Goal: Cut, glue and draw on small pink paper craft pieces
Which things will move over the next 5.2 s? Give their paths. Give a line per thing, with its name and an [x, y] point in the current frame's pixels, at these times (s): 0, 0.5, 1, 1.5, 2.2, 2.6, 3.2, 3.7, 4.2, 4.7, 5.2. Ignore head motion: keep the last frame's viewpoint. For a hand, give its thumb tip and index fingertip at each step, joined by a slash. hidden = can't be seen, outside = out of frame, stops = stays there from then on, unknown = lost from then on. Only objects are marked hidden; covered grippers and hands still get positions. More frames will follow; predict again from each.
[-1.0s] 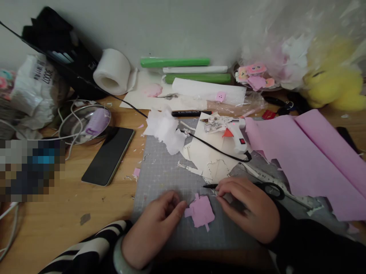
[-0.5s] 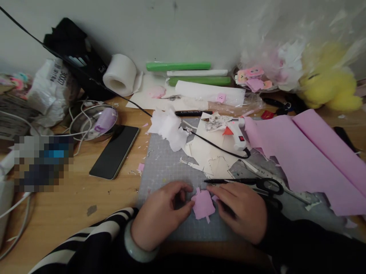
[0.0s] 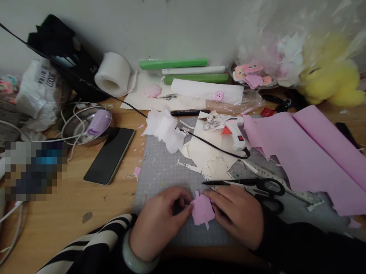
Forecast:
small pink paper craft figure with tabs: [202, 209] [203, 210] [202, 209] [199, 209] [199, 207] [199, 209] [202, 211] [202, 211] [214, 226] [194, 205] [194, 205]
left hand: [191, 205]/[191, 207] [191, 205]/[190, 208] [188, 203]/[191, 205] [193, 220]/[191, 239] [193, 216]/[190, 232] [189, 232]/[190, 229] [196, 238]/[198, 220] [189, 249]/[192, 229] [183, 257]/[187, 234] [176, 247]/[184, 231] [193, 231]/[194, 213]
right hand: [214, 202]/[203, 196] [214, 200]/[202, 195] [217, 202]/[212, 198] [207, 220]/[204, 224] [203, 217]/[197, 221] [207, 217]/[200, 213] [219, 212]/[205, 191] [215, 219]/[204, 196] [230, 231]/[221, 218] [213, 193]/[213, 190] [212, 206]/[200, 204]

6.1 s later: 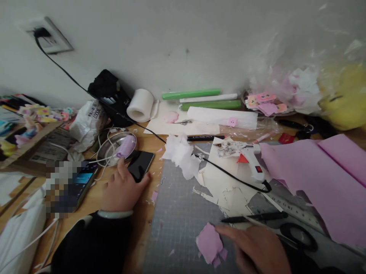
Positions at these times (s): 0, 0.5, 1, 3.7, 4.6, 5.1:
left hand: [145, 170]/[124, 155] [150, 176]/[140, 165] [154, 178]/[155, 169] [226, 258]/[225, 250] [218, 253]/[210, 269] [182, 222]/[183, 239]
right hand: [238, 244]/[216, 230] [239, 236]/[217, 223] [239, 237]/[217, 222] unknown

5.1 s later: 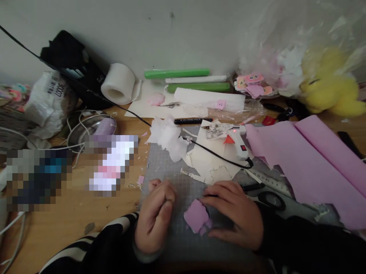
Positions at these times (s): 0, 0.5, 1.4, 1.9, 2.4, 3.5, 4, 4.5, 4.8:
small pink paper craft figure with tabs: [197, 216] [196, 217] [196, 224] [194, 230] [199, 231] [200, 231] [202, 232] [203, 234] [207, 232]
left hand: [169, 199]/[170, 214] [176, 196]/[178, 209] [178, 194]/[178, 207] [176, 199]/[178, 211] [179, 204]/[183, 218] [187, 216]/[193, 219] [191, 214]/[187, 220] [185, 205]/[192, 210] [189, 209]/[194, 216]
right hand: [205, 234]/[199, 202] [196, 227]/[195, 204] [199, 214]/[200, 216] [202, 222]/[202, 229] [207, 226]/[203, 237] [205, 232]/[208, 240] unknown

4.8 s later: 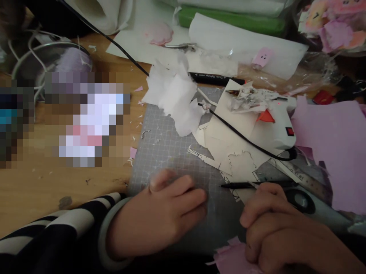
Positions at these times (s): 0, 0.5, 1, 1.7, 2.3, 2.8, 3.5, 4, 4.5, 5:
small pink paper craft figure with tabs: [233, 259] [256, 263] [259, 268] outside outside outside outside outside outside outside
left hand: [200, 209]/[202, 210] [187, 212]/[195, 212] [217, 212]/[215, 215] [218, 215]/[213, 217] [210, 199]/[206, 203] [214, 205]/[219, 208] [199, 199]/[202, 207] [204, 211]/[203, 211] [195, 202]/[195, 212] [206, 215]/[204, 218]
right hand: [263, 265]/[268, 273] [285, 265]/outside [289, 233]/[275, 256] [291, 261]/outside unknown

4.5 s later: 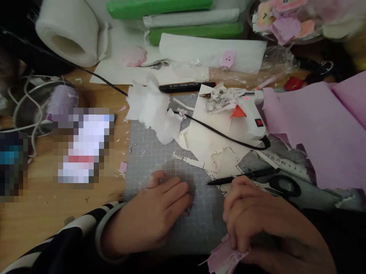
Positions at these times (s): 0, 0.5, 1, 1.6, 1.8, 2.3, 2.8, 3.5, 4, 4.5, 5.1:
small pink paper craft figure with tabs: [225, 256] [226, 259] [227, 261] [227, 260] [228, 261] [226, 259] [227, 263] [226, 264] [226, 264] [228, 268] [228, 266]
left hand: [181, 202]/[184, 212] [192, 213]/[192, 216] [193, 206]/[190, 210] [188, 213]/[194, 214] [189, 213]/[192, 216] [188, 212]/[196, 213] [186, 211]/[190, 214] [184, 210]/[194, 216] [179, 213]/[193, 218] [179, 213]/[187, 221] [191, 208]/[190, 217]
right hand: [231, 245]/[248, 255] [235, 257]/[252, 264] [232, 254]/[249, 260] [239, 257]/[251, 264] [244, 258]/[251, 265] [236, 252]/[249, 260] [233, 259]/[250, 264] [238, 258]/[250, 265] [240, 257]/[251, 265] [239, 261]/[249, 264] [237, 258]/[249, 263]

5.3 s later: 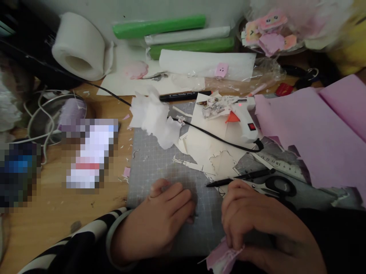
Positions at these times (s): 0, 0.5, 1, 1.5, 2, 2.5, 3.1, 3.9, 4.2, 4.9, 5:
small pink paper craft figure with tabs: [222, 256] [223, 258] [222, 254] [222, 254] [225, 261] [226, 266] outside outside outside [217, 239] [206, 217]
left hand: [187, 210]/[190, 217] [184, 203]/[184, 205] [179, 206]/[185, 217] [190, 210]/[192, 219] [183, 205]/[186, 217] [202, 216]/[203, 214] [186, 206]/[190, 212] [193, 207]/[197, 211] [198, 214]/[199, 220] [170, 189]/[174, 196] [160, 181]/[164, 190]
right hand: [227, 250]/[243, 257] [229, 250]/[244, 257] [228, 249]/[243, 253] [226, 250]/[244, 256] [232, 255]/[246, 258] [232, 257]/[246, 257] outside outside/[280, 265] [273, 271]/[274, 253] [223, 221]/[220, 211] [217, 210]/[210, 199]

